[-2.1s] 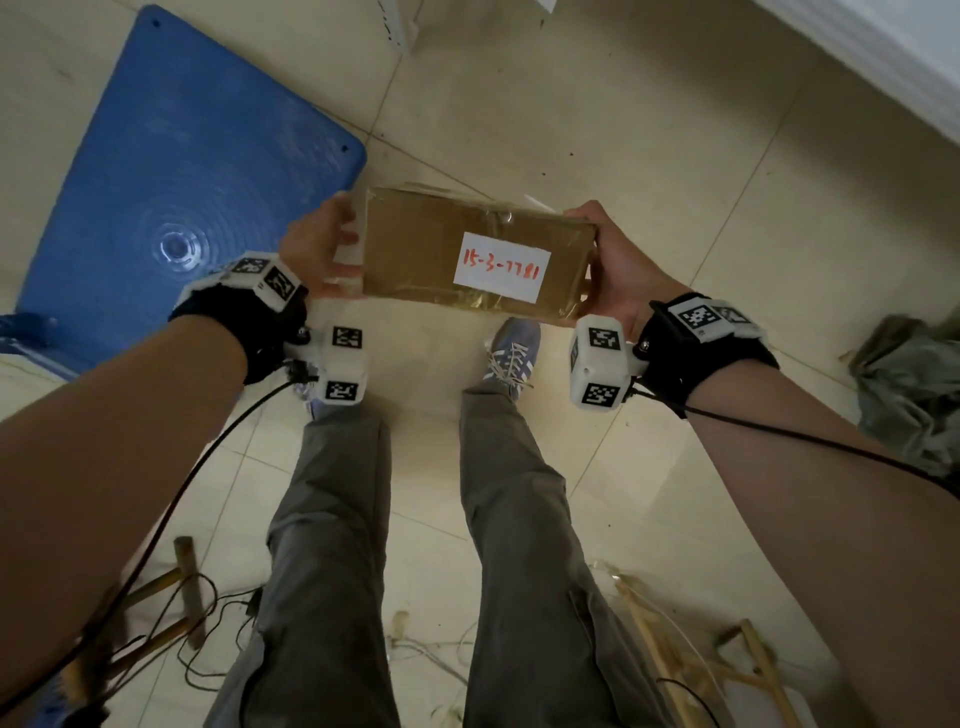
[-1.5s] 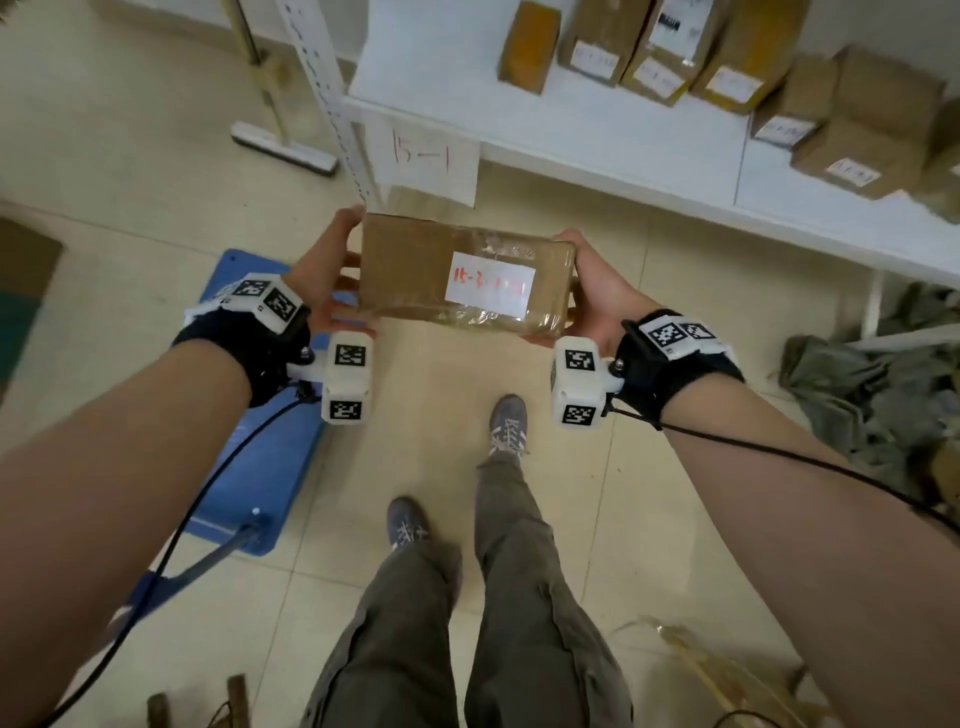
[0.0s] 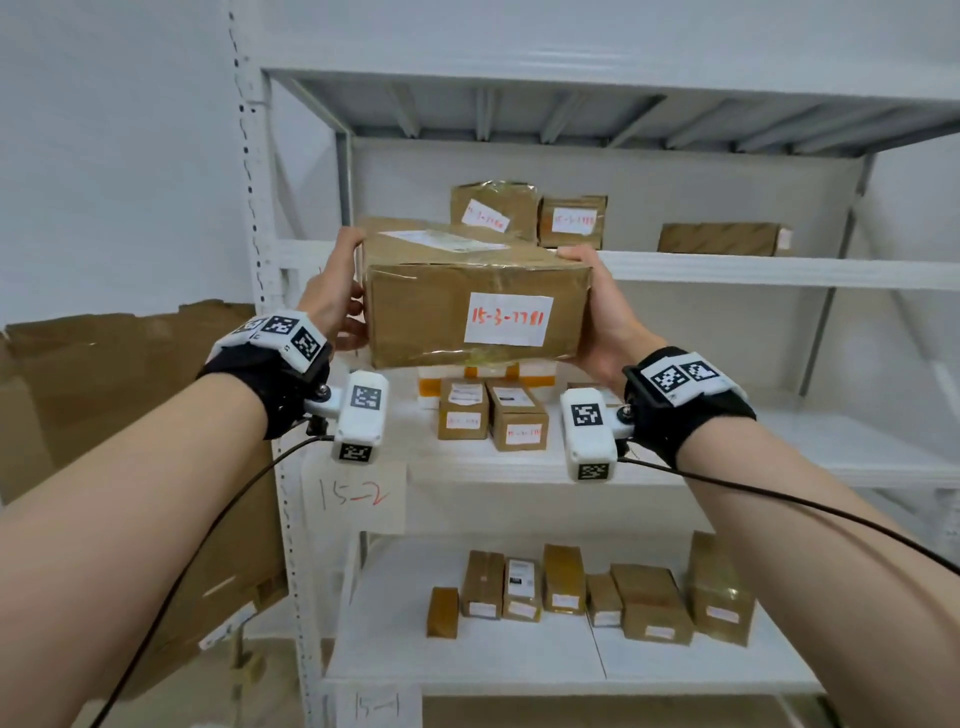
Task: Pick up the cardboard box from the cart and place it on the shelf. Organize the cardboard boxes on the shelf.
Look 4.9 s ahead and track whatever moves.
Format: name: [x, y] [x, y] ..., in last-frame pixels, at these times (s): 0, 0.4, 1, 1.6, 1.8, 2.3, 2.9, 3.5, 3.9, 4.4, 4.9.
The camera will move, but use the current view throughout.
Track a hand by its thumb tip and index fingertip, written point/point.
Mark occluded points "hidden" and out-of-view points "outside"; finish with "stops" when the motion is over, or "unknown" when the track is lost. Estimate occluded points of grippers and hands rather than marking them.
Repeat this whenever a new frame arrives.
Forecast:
large taped cardboard box labelled 15-3-7781: [474, 297] [486, 195] [680, 187] [721, 213] [708, 219] [697, 218] [703, 218] [695, 225] [696, 226] [682, 224] [682, 224]
long low cardboard box labelled 15-3-7791: [723, 239] [723, 239] [723, 239] [723, 239] [723, 239] [723, 239] [723, 239] [780, 233] [773, 235] [756, 237] [750, 238]
left hand: [368, 222]/[392, 285] [398, 126]/[414, 182] [632, 142]/[624, 176] [673, 156]/[649, 204] [676, 156]/[632, 190] [663, 205]/[640, 194] [693, 197]/[647, 198] [671, 210]/[643, 201] [660, 217]/[646, 198] [626, 201]/[607, 171] [543, 204]/[524, 182]
right hand: [559, 250]/[520, 274] [592, 201]/[556, 212] [762, 182]/[713, 195] [772, 191]/[732, 205] [759, 186]/[717, 204] [745, 172]/[707, 211] [745, 199]/[747, 204] [728, 247]/[772, 223] [725, 247]/[770, 220] [727, 247]/[770, 215] [674, 206]/[682, 190]

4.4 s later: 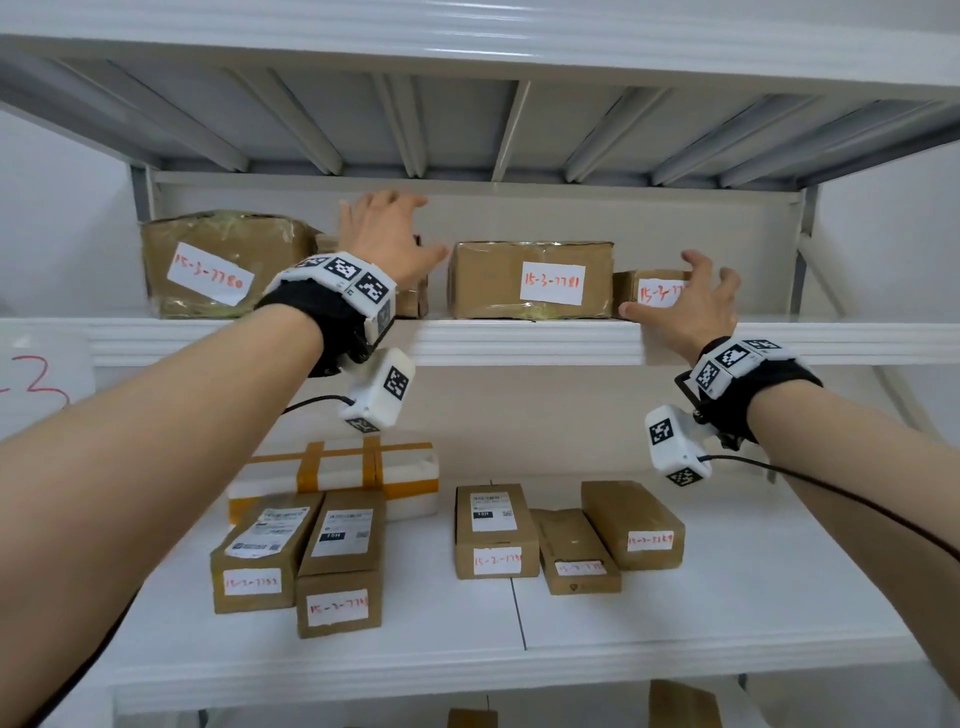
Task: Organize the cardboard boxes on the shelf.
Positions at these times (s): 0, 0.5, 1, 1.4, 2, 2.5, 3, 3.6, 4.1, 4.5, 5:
large taped cardboard box labelled 15-3-7781: [531, 279] [531, 279] [531, 279] [531, 279] [531, 279] [504, 278] [486, 275] [488, 273] [473, 270] [470, 272] [480, 274]
small cardboard box labelled 15-3-7782: [382, 285] [382, 285] [382, 285] [382, 285] [382, 285] [382, 285] [382, 285] [382, 285] [382, 285] [357, 273] [391, 280]
left hand: [447, 240]/[421, 196] [310, 248]/[285, 214] [238, 183]/[252, 205] [288, 205]/[293, 199] [277, 193]/[282, 192] [146, 230]/[171, 222] [241, 265]/[225, 232] [234, 262]/[230, 230] [349, 258]/[348, 219] [361, 266]/[349, 244] [443, 238]/[376, 220]
right hand: [624, 307]/[683, 258] [525, 246]/[537, 222] [429, 263]/[408, 234] [442, 264]/[433, 228] [507, 292]/[524, 244] [528, 276]/[549, 228] [495, 277]/[534, 248] [572, 223]/[564, 218] [460, 243]/[541, 236] [435, 242]/[507, 238] [473, 233]/[523, 243]

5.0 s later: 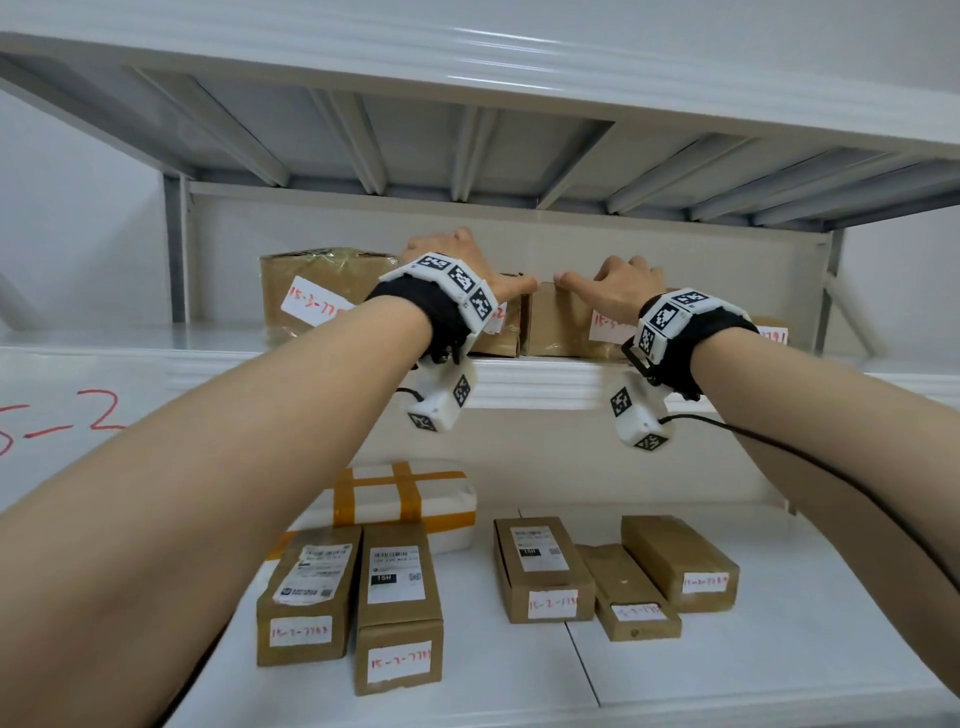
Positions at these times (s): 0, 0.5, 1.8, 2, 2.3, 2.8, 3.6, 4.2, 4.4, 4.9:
large taped cardboard box labelled 15-3-7781: [594, 320] [578, 322] [507, 321] stops
small cardboard box labelled 15-3-7782: [487, 318] [489, 237] [686, 260] [662, 291] [644, 321] [635, 316] [616, 319] stops
long low cardboard box labelled 15-3-7791: [768, 333] [768, 333] [768, 333] [768, 333] [768, 333] [768, 333] [768, 333] [709, 341] [706, 340] [698, 348]
left hand: [541, 277]/[459, 252] [536, 219]/[469, 141] [710, 266]/[674, 222] [685, 283]/[661, 236] [642, 310]/[628, 284] [624, 298]/[594, 253] [441, 327]/[381, 253] [439, 329]/[388, 259] [437, 329]/[389, 259] unknown
right hand: [562, 271]/[601, 281] [587, 287]/[612, 289] [740, 232]/[694, 269] [708, 277]/[693, 296] [698, 315]/[690, 296] [665, 332]/[674, 290] [525, 335]/[581, 279] [717, 289]/[768, 272] [726, 301]/[765, 309] [731, 306]/[741, 300]

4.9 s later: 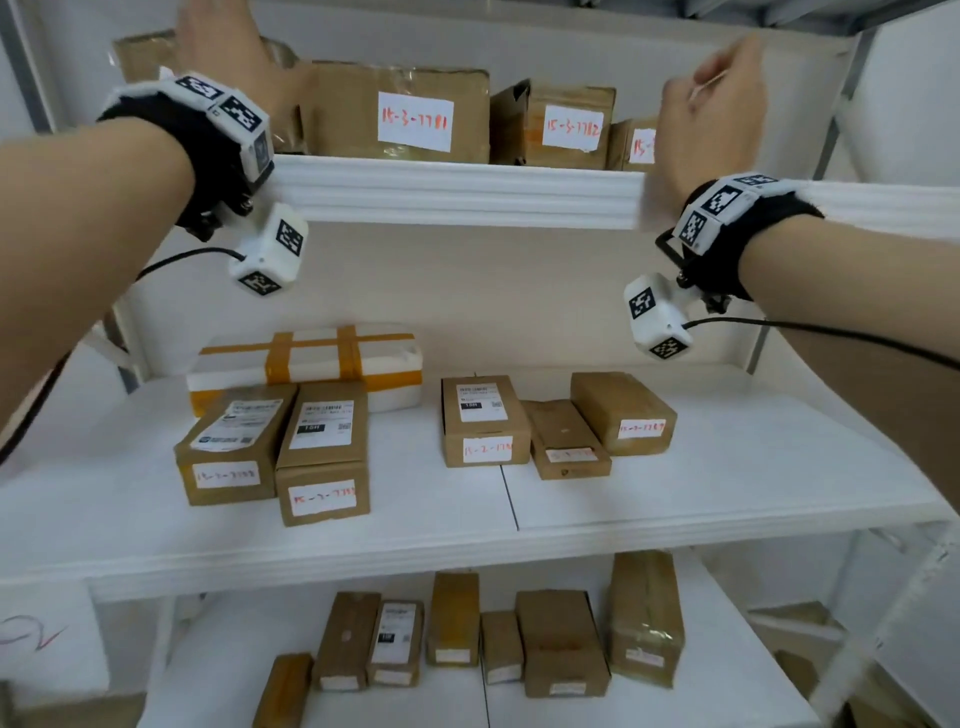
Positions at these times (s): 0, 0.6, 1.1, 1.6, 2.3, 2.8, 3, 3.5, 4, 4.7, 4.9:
tall narrow cardboard box with shipping label: [324, 452] [324, 452] [324, 452] [328, 446] [424, 454] [473, 429] [466, 418] stops
cardboard box with crooked shipping label: [234, 444] [234, 444] [234, 444] [234, 444] [234, 444] [234, 444] [234, 444] [266, 435] [390, 431] [411, 421] [412, 424]
right hand: [689, 86]/[703, 76] [473, 299]/[491, 291] [393, 448]/[428, 409] [437, 436]/[492, 413] [471, 455]/[531, 421] [521, 437]/[566, 424] [517, 440]/[565, 427] [517, 436]/[566, 423] [518, 437]/[567, 424] [517, 437]/[563, 422] [524, 426]/[559, 417]

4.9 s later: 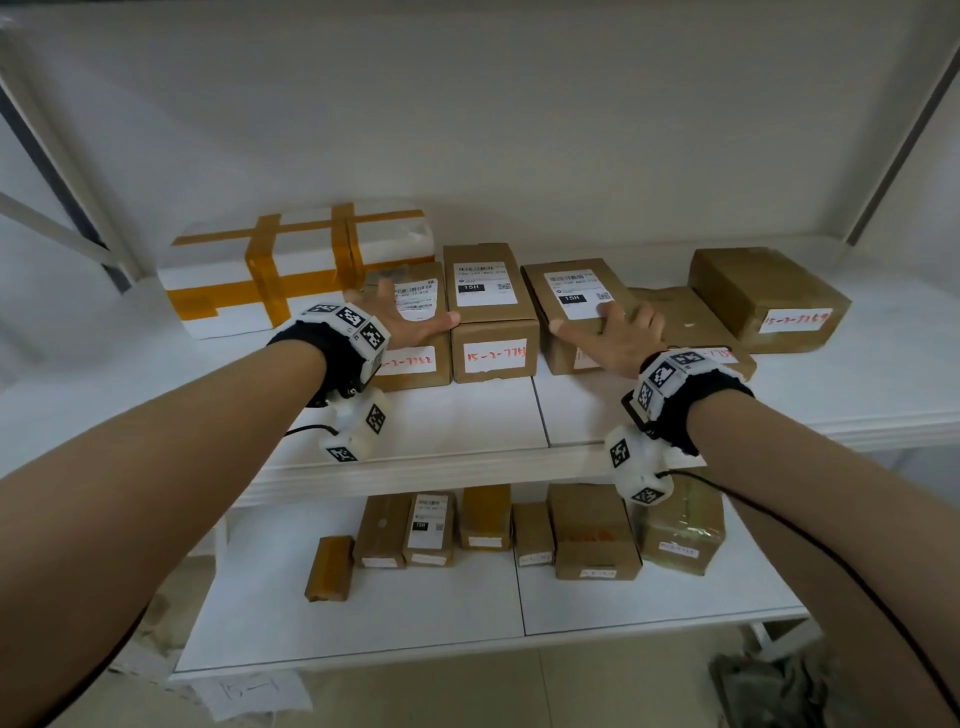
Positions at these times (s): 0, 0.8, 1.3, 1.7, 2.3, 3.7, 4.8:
cardboard box with crooked shipping label: [406, 323] [408, 323] [406, 323] [407, 322] [408, 323] [492, 303] [492, 303]
cardboard box with straight shipping label: [582, 312] [582, 312] [582, 312] [570, 309] [572, 306] [358, 285] [398, 333]
left hand: [456, 316]/[386, 279] [460, 316]/[388, 282] [454, 317]/[386, 288] [453, 319]/[383, 289] [451, 319]/[384, 288] [282, 301]/[289, 302] [370, 389]/[335, 377]
right hand: [559, 320]/[603, 307] [673, 326]/[684, 307] [543, 323]/[601, 303] [534, 319]/[611, 287] [535, 329]/[606, 292] [323, 300]/[399, 258] [527, 382]/[516, 403]

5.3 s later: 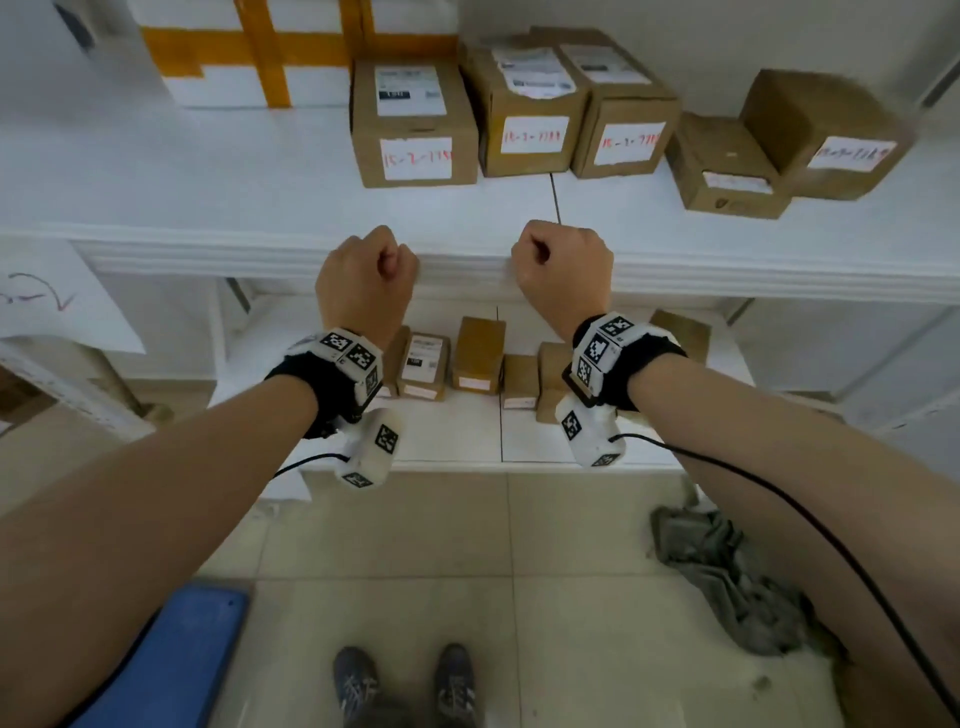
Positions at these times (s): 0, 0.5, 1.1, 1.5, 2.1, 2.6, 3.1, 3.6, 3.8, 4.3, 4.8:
yellow-taped cardboard box: [478, 354] [478, 354] [478, 354] [478, 354] [478, 354] [478, 354] [477, 361] [484, 342] [482, 332] [424, 334] [384, 384]
narrow plain brown cardboard box: [391, 362] [391, 362] [391, 362] [391, 362] [391, 362] [391, 362] [378, 375] [380, 386] [394, 393] [427, 407] [427, 407]
small cardboard box with shipping label: [425, 365] [425, 365] [425, 365] [425, 365] [425, 365] [425, 365] [425, 365] [420, 390] [430, 405] [442, 443] [442, 443]
left hand: [399, 254]/[388, 277] [385, 361]/[379, 380] [384, 372]/[388, 369] [397, 370]/[397, 368] [411, 378]/[411, 358] [389, 362]/[386, 349] [377, 361]/[378, 365] [390, 373]/[382, 371] [405, 378]/[398, 376] [392, 367]/[388, 352] [356, 408]/[339, 394]
right hand: [530, 246]/[532, 272] [507, 346]/[493, 350] [460, 372]/[449, 365] [470, 382]/[452, 378] [501, 381]/[486, 372] [506, 374]/[500, 364] [447, 364]/[487, 348] [457, 354]/[505, 335] [456, 354]/[500, 330] [412, 362]/[445, 332] [360, 389]/[386, 369]

